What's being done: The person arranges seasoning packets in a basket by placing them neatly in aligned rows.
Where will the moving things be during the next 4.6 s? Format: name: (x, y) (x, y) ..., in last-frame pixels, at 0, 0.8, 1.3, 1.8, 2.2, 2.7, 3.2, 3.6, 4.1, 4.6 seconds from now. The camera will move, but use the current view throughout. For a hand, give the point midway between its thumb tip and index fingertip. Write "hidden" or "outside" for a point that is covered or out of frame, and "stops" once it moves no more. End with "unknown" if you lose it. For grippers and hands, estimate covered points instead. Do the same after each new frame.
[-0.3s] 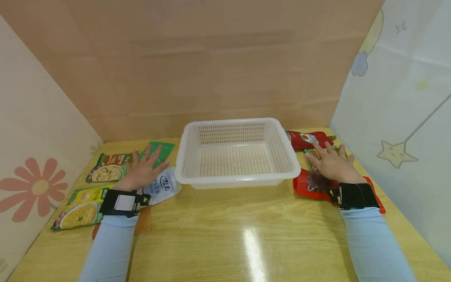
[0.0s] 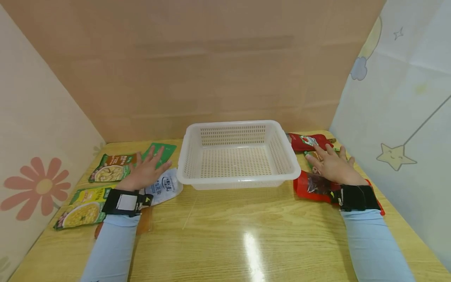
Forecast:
red dried chili pouch: (330, 190) (330, 190) (331, 189) (334, 186) (350, 172) (332, 155) (296, 152) (280, 156) (268, 163) (259, 150)
left hand: (167, 154) (179, 150) (190, 156) (190, 156) (191, 156) (190, 154) (184, 146) (216, 154) (240, 161) (233, 157)
right hand: (317, 150) (320, 164) (321, 190) (331, 188) (345, 173) (319, 154) (285, 152) (268, 159) (254, 166) (261, 154)

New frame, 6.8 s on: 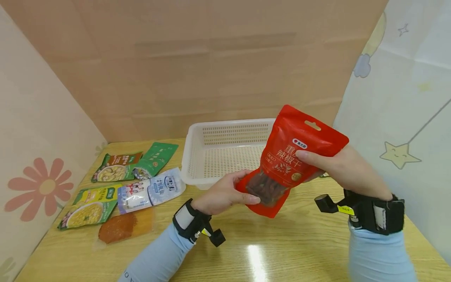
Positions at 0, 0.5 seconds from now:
red dried chili pouch: (290, 160) (297, 119)
left hand: (265, 189) (229, 153)
right hand: (304, 143) (312, 105)

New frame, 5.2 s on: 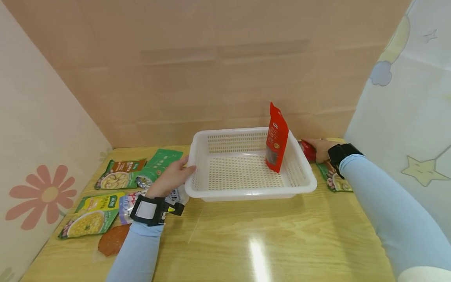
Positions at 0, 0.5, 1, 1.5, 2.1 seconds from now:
Heinz ketchup pouch: (311, 150) (311, 151) (332, 148) (354, 155) (330, 167)
left hand: (197, 159) (198, 159) (198, 160) (196, 160) (194, 149)
right hand: (316, 153) (314, 153) (320, 150) (340, 149) (317, 163)

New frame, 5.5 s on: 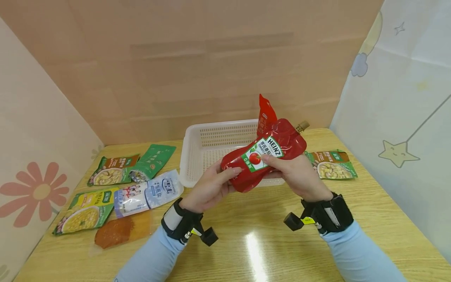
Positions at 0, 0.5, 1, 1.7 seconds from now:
Heinz ketchup pouch: (264, 154) (276, 146) (279, 132) (251, 138)
left hand: (243, 163) (225, 150) (179, 139) (184, 147)
right hand: (270, 149) (283, 141) (285, 126) (255, 132)

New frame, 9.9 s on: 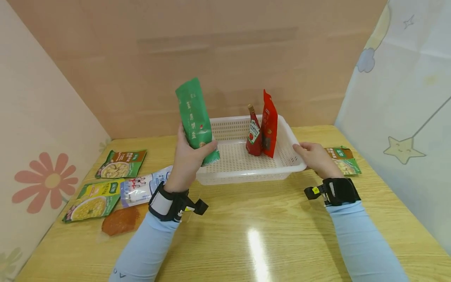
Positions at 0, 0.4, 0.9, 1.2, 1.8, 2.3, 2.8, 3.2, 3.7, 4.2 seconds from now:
plain green stand-up pouch: (197, 123) (201, 125) (212, 130) (217, 132) (226, 140) (233, 142) (220, 147) (217, 151) (217, 150) (211, 144)
left hand: (204, 128) (209, 131) (219, 136) (223, 139) (231, 146) (236, 146) (209, 132) (211, 142) (207, 142) (201, 139)
right hand: (298, 145) (297, 147) (298, 147) (301, 142) (238, 169) (240, 167) (248, 156) (247, 156) (245, 158) (289, 135)

